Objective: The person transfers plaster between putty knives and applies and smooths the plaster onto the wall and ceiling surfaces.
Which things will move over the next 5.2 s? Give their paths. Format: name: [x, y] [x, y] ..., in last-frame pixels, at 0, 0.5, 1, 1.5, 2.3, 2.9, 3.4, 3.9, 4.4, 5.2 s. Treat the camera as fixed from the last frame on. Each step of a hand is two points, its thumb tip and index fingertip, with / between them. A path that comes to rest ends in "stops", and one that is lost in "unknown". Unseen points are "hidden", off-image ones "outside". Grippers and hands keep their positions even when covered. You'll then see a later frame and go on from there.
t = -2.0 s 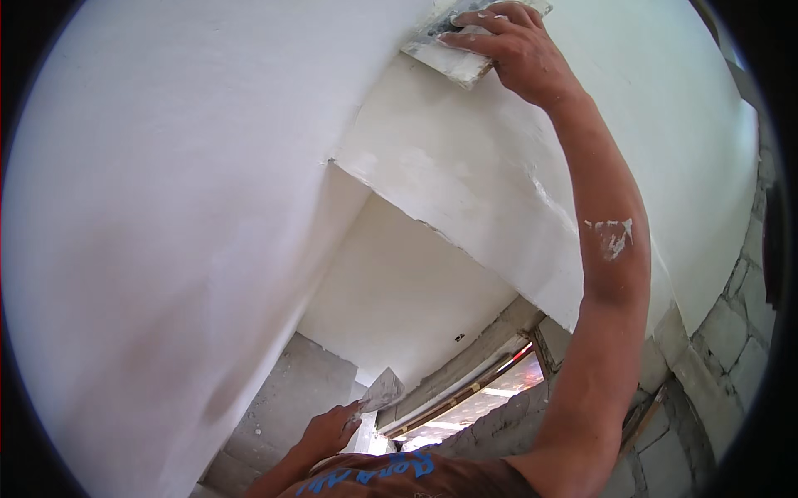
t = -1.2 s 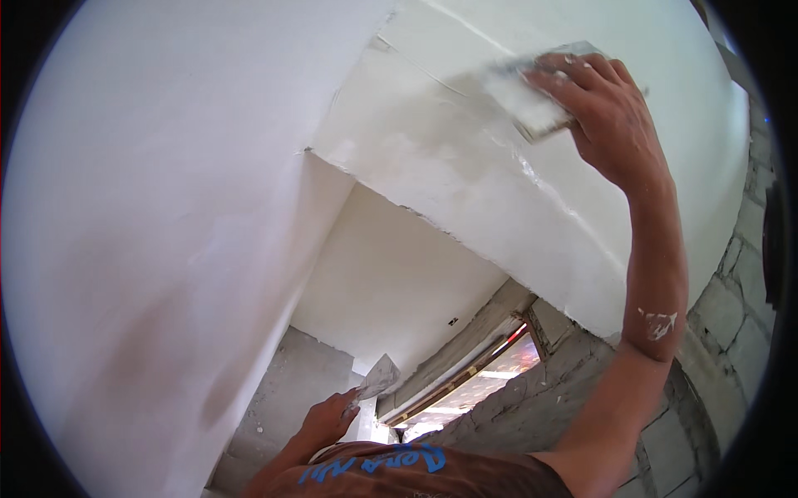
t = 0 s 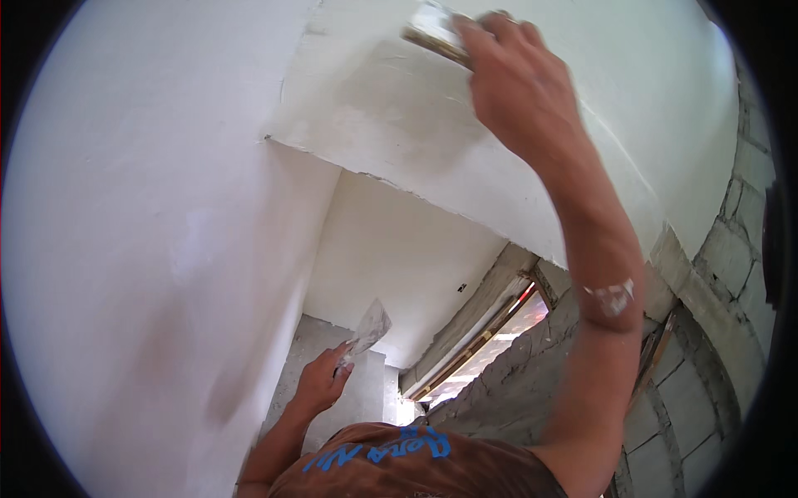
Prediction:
rectangular plastering trowel: [461, 37] [410, 64] [375, 36] [367, 65] [413, 204] [390, 204] [378, 151] [393, 20] [389, 167] [346, 362]
blue-handled putty knife: [365, 334] [378, 355] [372, 350] [372, 356] [373, 359] [371, 358] [366, 357] [370, 353] [362, 357] [323, 358]
left hand: [352, 367]/[349, 345] [362, 388]/[358, 366] [359, 383]/[353, 361] [357, 389]/[352, 367] [359, 391]/[355, 369] [356, 390]/[352, 369] [352, 388]/[348, 367] [356, 387]/[352, 366] [350, 388]/[346, 367] [315, 359]/[323, 355]
right hand: [490, 62]/[472, 41] [401, 76]/[404, 67] [362, 52]/[371, 47] [349, 77]/[349, 67] [396, 220]/[376, 181] [359, 225]/[339, 186] [349, 172]/[343, 149] [389, 11]/[390, 9] [356, 197]/[344, 155] [369, 383]/[336, 383]

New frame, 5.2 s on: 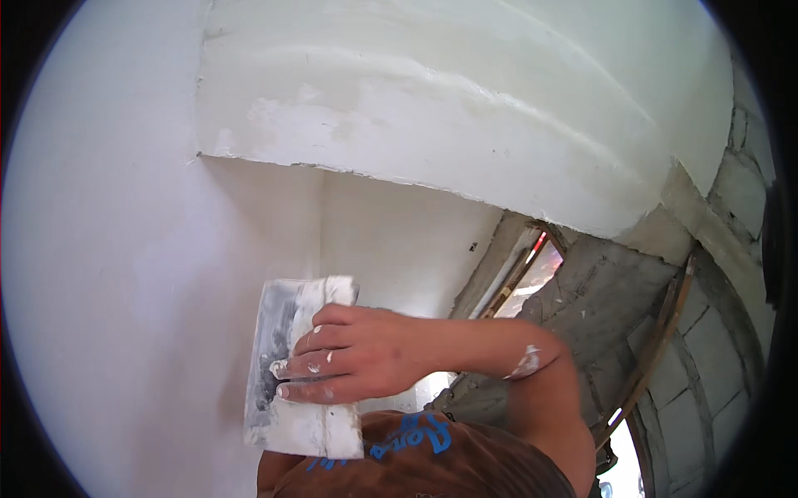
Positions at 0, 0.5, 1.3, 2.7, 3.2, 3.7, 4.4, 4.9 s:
rectangular plastering trowel: [303, 367] [360, 302] [397, 378] [475, 202] [257, 84] [377, 61] [412, 50] [298, 36]
blue-handled putty knife: [311, 354] [270, 362] [388, 126] [430, 330] [430, 328] [424, 331] [428, 331] [400, 319]
left hand: [311, 352]/[320, 347] [280, 403]/[290, 389] [374, 205]/[374, 145] [406, 350]/[413, 332] [406, 353]/[412, 334] [401, 354]/[406, 338] [405, 351]/[410, 335] [384, 344]/[387, 326]
right hand: [334, 385]/[292, 391] [379, 317]/[368, 301] [405, 379]/[394, 369] [495, 217]/[461, 181] [283, 61]/[301, 60] [395, 71]/[365, 75] [454, 44]/[399, 30] [327, 16]/[314, 15]

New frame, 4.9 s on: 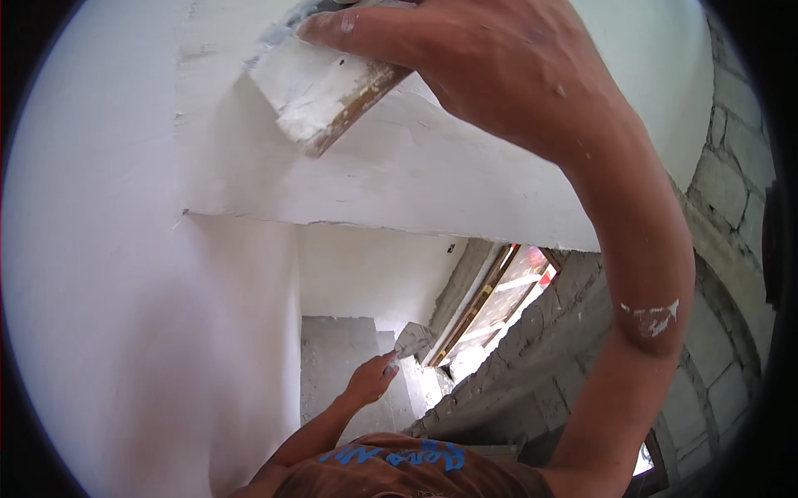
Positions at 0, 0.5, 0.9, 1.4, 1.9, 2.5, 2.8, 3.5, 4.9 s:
rectangular plastering trowel: [334, 62] [295, 132] [561, 163] [526, 139] [507, 478] outside outside outside outside
blue-handled putty knife: [409, 344] [420, 346] [424, 348] [413, 366] [422, 392] [438, 419] [428, 424] [414, 424] outside
left hand: [398, 370]/[397, 352] [405, 372]/[406, 354] [407, 371]/[407, 354] [418, 373]/[419, 360] [412, 398]/[412, 392] [430, 419]/[430, 414] [418, 423]/[420, 419] [404, 420]/[407, 415] [489, 495]/outside
right hand: [381, 38]/[357, 33] [333, 166]/[348, 167] [578, 186]/[546, 179] [559, 129]/[548, 107] [495, 485]/[505, 487] outside outside outside outside

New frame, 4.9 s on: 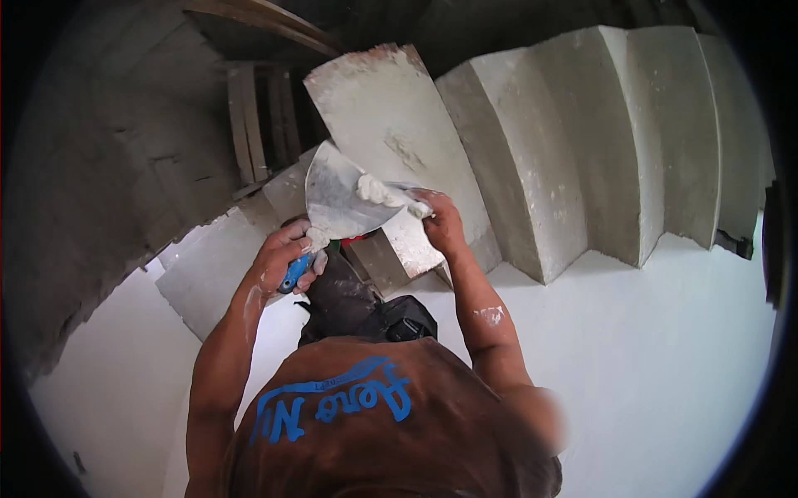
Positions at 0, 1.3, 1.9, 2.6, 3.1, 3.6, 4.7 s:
rectangular plastering trowel: [409, 199] [419, 22] [145, 279] hidden hidden hidden hidden
blue-handled putty knife: [339, 205] [165, 169] hidden [218, 442] [253, 419] [256, 414] [143, 489]
left hand: [310, 239]/[327, 231] [171, 288]/[195, 218] outside [263, 451]/[239, 444] [290, 426]/[270, 422] [272, 419]/[249, 411] outside/[181, 486]
right hand: [423, 216]/[413, 196] [400, 56]/[359, 10] [123, 232]/[106, 203] unknown

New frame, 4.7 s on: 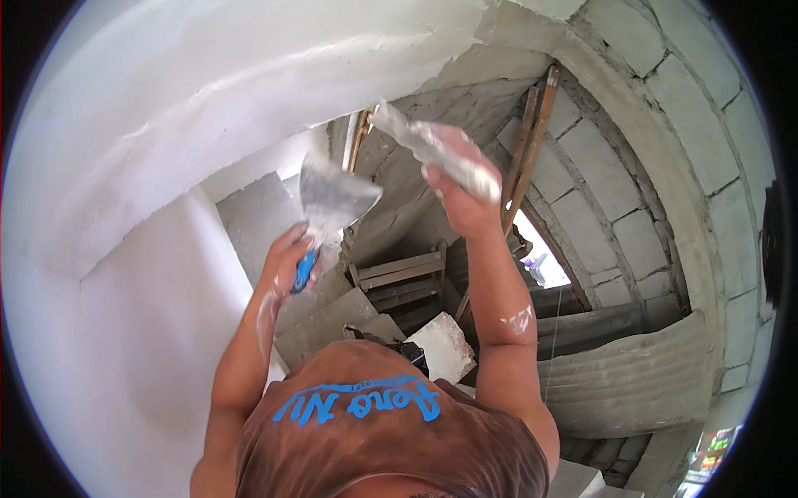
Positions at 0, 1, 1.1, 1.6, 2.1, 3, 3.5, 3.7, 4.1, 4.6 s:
rectangular plastering trowel: [434, 152] [483, 64] [484, 61] [444, 59] [409, 77] [377, 225] [462, 67] [445, 66] [399, 82] [337, 42]
blue-handled putty knife: [329, 209] [302, 235] [302, 241] [300, 253] [316, 237] [356, 216] [288, 257] [289, 260] [290, 258] [298, 250]
left hand: [308, 240]/[314, 234] [291, 269]/[287, 247] [291, 275]/[287, 255] [293, 285]/[289, 268] [307, 274]/[304, 259] [315, 256]/[322, 225] [283, 287]/[278, 269] [283, 293]/[279, 275] [291, 274]/[287, 255] [291, 284]/[287, 267]
right hand: [418, 169]/[415, 140] [488, 60]/[488, 65] [489, 52]/[490, 58] [437, 43]/[449, 37] [401, 81]/[403, 72] [402, 205]/[394, 194] [463, 50]/[467, 49] [434, 47]/[445, 44] [395, 77]/[401, 67] [321, 62]/[348, 38]

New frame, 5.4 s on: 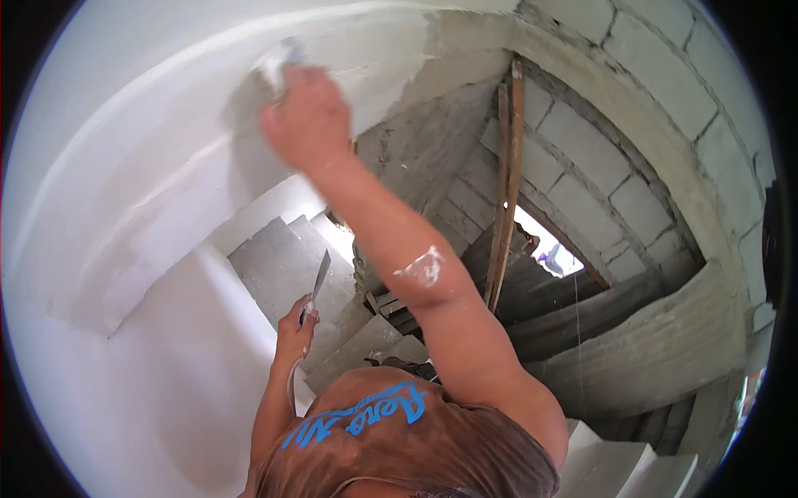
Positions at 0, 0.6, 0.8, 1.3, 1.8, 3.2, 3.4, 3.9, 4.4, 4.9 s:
rectangular plastering trowel: [284, 77] [453, 324] [440, 394] [422, 422] [424, 425] [394, 276] [402, 197] [416, 75] [331, 88] [335, 196]
blue-handled putty knife: [318, 281] [322, 320] [322, 330] [332, 337] [372, 342] [364, 261] [312, 265] [303, 331] [317, 294] [304, 250]
left hand: [314, 312]/[309, 296] [315, 333]/[314, 328] [311, 338]/[308, 335] [323, 341]/[320, 339] [359, 344]/[360, 344] [336, 297]/[346, 275] [307, 299]/[302, 279] [305, 358]/[298, 344] [315, 321]/[310, 306] [298, 284]/[301, 272]
right hand: [290, 97]/[307, 69] [459, 325]/[458, 320] [433, 402]/[436, 398] [416, 422]/[422, 416] [422, 432]/[423, 425] [412, 265]/[397, 255] [419, 193]/[413, 181] [412, 64]/[415, 57] [312, 96]/[333, 75] [337, 220]/[322, 185]

